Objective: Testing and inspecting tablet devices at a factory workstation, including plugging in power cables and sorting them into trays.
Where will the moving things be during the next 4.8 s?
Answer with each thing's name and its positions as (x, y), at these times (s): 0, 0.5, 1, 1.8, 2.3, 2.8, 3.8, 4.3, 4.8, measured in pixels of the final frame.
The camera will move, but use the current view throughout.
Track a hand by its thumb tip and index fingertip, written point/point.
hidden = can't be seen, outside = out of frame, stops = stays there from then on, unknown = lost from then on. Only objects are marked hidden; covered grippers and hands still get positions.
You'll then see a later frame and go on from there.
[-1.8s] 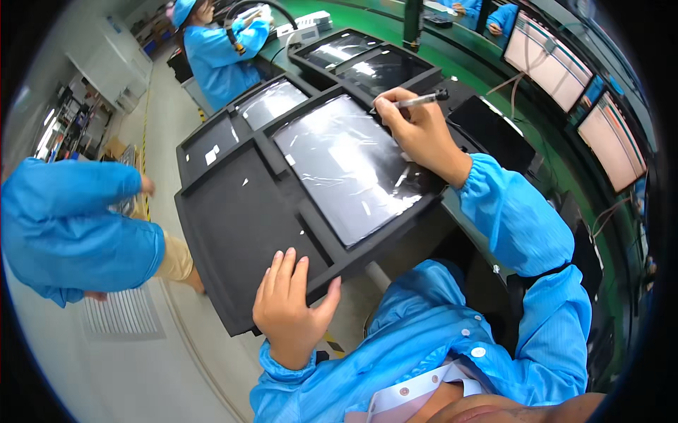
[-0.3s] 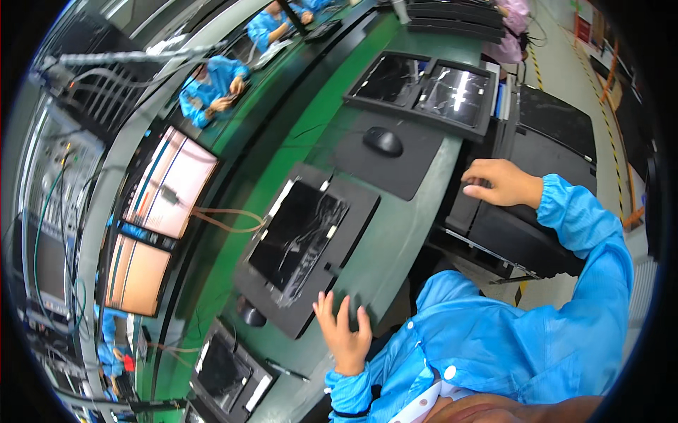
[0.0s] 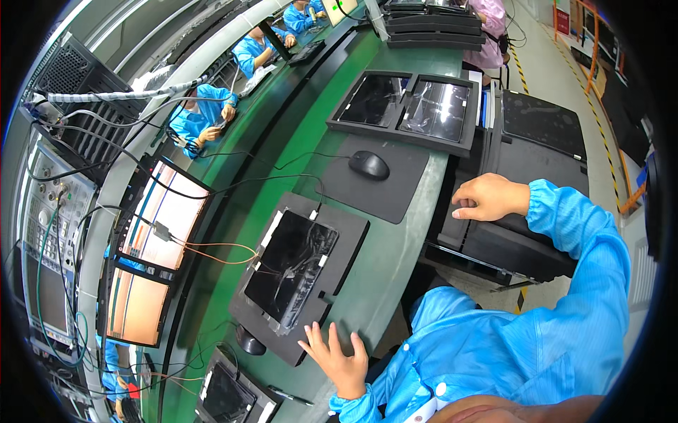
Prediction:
film-wrapped black tablet: (290, 268) (290, 268) (290, 268) (290, 264) outside hidden hidden hidden hidden
left hand: (353, 336)/(333, 324) (357, 330)/(336, 320) (355, 321)/(326, 308) (330, 266)/(295, 253) unknown
right hand: (457, 216)/(459, 206) (455, 213)/(456, 199) (405, 221)/(398, 208) (321, 204)/(315, 201) unknown

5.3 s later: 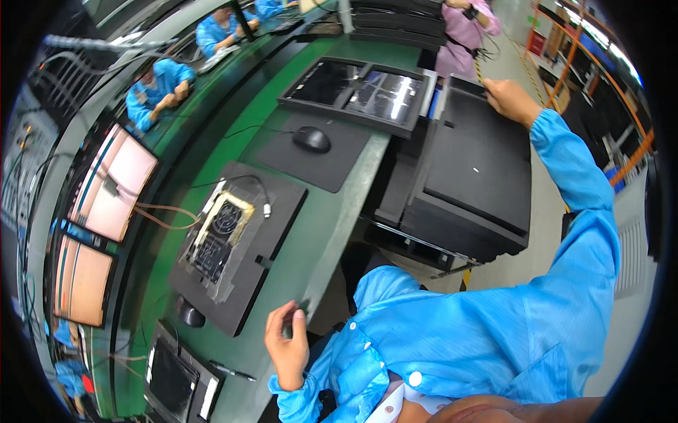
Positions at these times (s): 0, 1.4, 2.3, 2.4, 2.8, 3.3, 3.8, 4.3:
film-wrapped black tablet: (482, 95) (224, 321) (198, 363) (199, 363) (200, 361) (224, 256) (230, 231) (229, 228)
left hand: (298, 312)/(293, 303) (212, 408)/(209, 364) (206, 388)/(205, 384) (207, 389)/(206, 384) (210, 381)/(205, 369) (239, 245)/(241, 233) (256, 256)/(238, 251) (251, 269)/(212, 265)
right hand: (484, 97)/(483, 88) (225, 270)/(205, 254) (221, 350)/(211, 344) (222, 349)/(214, 343) (228, 338)/(222, 331) (282, 225)/(258, 194) (288, 198)/(258, 179) (281, 209)/(256, 182)

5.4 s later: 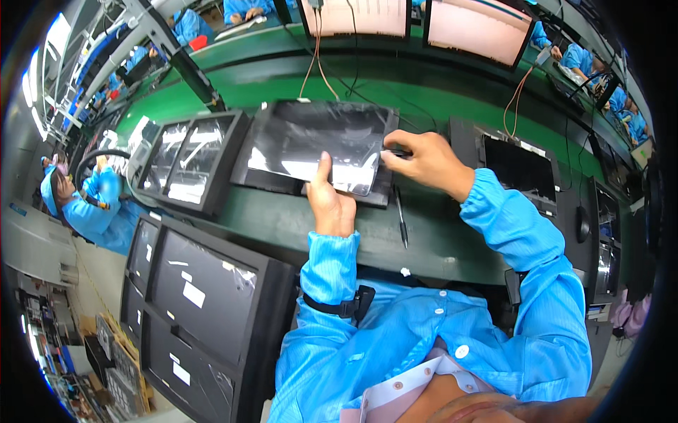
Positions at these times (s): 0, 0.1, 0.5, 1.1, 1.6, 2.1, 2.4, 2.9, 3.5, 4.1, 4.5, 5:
film-wrapped black tablet: (318, 145) (294, 151) (323, 190) (277, 169) (214, 155) stops
black foam tray: hidden hidden hidden hidden hidden hidden hidden hidden hidden hidden (604, 151) (589, 144)
film-wrapped black tablet: hidden hidden hidden hidden hidden hidden hidden hidden hidden hidden (591, 140) (576, 132)
left hand: (320, 152)/(322, 143) (307, 163)/(303, 151) (328, 216)/(318, 196) (279, 220)/(283, 192) (325, 218)/(323, 208) stops
right hand: (387, 164)/(389, 142) (398, 177)/(398, 145) (407, 229)/(425, 224) (341, 157)/(328, 153) (306, 156)/(309, 152) (424, 155)/(433, 132) (422, 157)/(429, 133) (421, 157)/(429, 134) (420, 162)/(429, 137) (415, 155)/(426, 131) (598, 139)/(599, 145) (574, 143)/(572, 156)

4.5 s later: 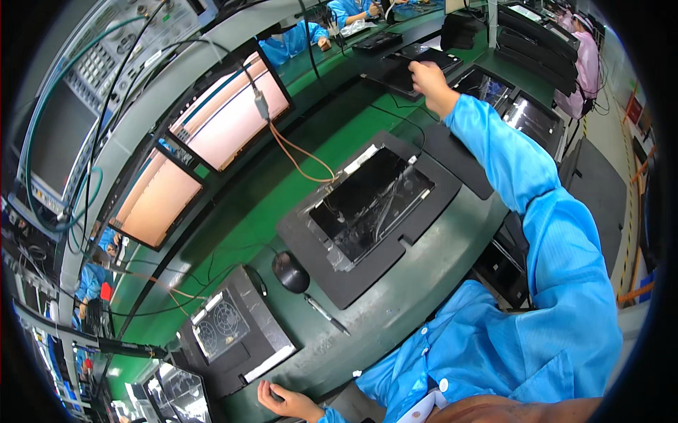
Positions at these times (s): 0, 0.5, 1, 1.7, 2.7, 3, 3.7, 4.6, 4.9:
film-wrapped black tablet: (429, 56) (424, 57) (428, 52) (523, 122) (543, 99) (472, 189) (306, 334) (237, 378) (238, 379)
black foam tray: (413, 70) (407, 67) (414, 65) (509, 113) stops
film-wrapped black tablet: (397, 74) (389, 74) (404, 67) (472, 81) stops
left hand: (273, 384)/(265, 382) (268, 388)/(262, 388) (269, 384)/(264, 385) (260, 386)/(252, 382) (398, 336)/(386, 322) (485, 320)/(446, 303) (364, 356)/(341, 347) (252, 392)/(247, 381) (255, 394)/(248, 382)
right hand: (403, 63)/(410, 62) (397, 83)/(408, 91) (428, 69)/(427, 71) (536, 92)/(543, 82) (552, 81)/(550, 75) (513, 99)/(494, 69) (268, 260)/(263, 262) (270, 342)/(257, 335) (276, 357)/(267, 350)

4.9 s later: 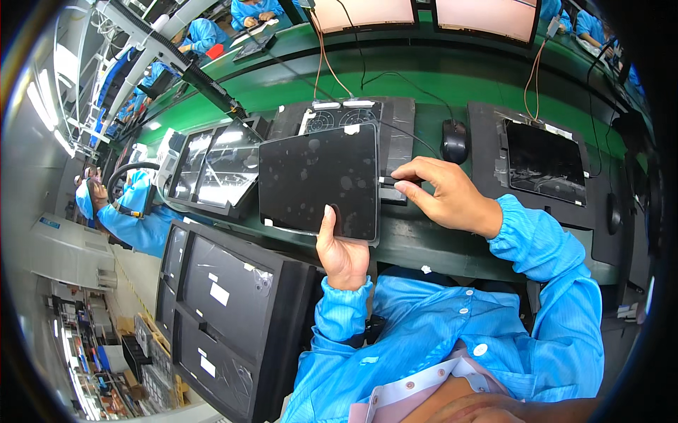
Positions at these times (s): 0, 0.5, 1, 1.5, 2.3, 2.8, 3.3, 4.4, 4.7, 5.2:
film-wrapped black tablet: (231, 165) (231, 165) (231, 165) (231, 165) (231, 165) (231, 165) (237, 161) (267, 157) stops
film-wrapped black tablet: (319, 183) (328, 187) (351, 138) stops
left hand: (325, 208)/(330, 192) (342, 205)/(343, 189) (358, 144)/(367, 138) (380, 184)/(340, 165) (366, 183)/(336, 164) (362, 176)/(334, 160) (282, 147)/(274, 153) (426, 208)/(412, 225) (433, 216)/(415, 232) (435, 215)/(419, 232)
right hand: (401, 190)/(396, 177) (406, 193)/(405, 183) (399, 177)/(405, 135) (387, 181)/(391, 139) (506, 225)/(506, 225) (506, 226)/(508, 227) (512, 217)/(512, 219) (496, 226)/(496, 224) stops

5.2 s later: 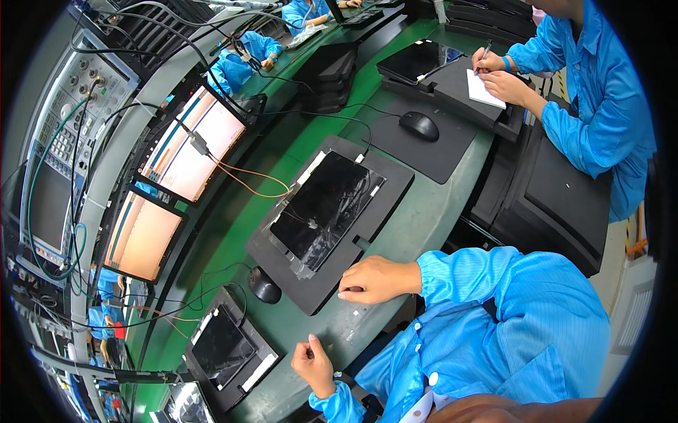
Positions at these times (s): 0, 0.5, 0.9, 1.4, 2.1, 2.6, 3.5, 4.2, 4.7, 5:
film-wrapped black tablet: (326, 209) (326, 209) (326, 209) (326, 209) (326, 209) (326, 209) (331, 199) (323, 198) (172, 370) (189, 399)
left hand: (310, 334)/(316, 352) (312, 334)/(317, 352) (313, 334)/(317, 351) (317, 333)/(320, 346) (319, 328)/(323, 343) (318, 330)/(322, 345) (350, 229)/(322, 209) (350, 211)/(326, 191) (175, 388)/(172, 380) (197, 385)/(196, 387)
right hand: (344, 297)/(347, 294) (344, 298)/(345, 292) (344, 296)/(346, 292) (347, 294)/(349, 290) (349, 292)/(352, 288) (349, 292)/(351, 288) (376, 155)/(366, 150) (360, 125)/(356, 120) (331, 187)/(315, 180) (369, 202)/(359, 195)

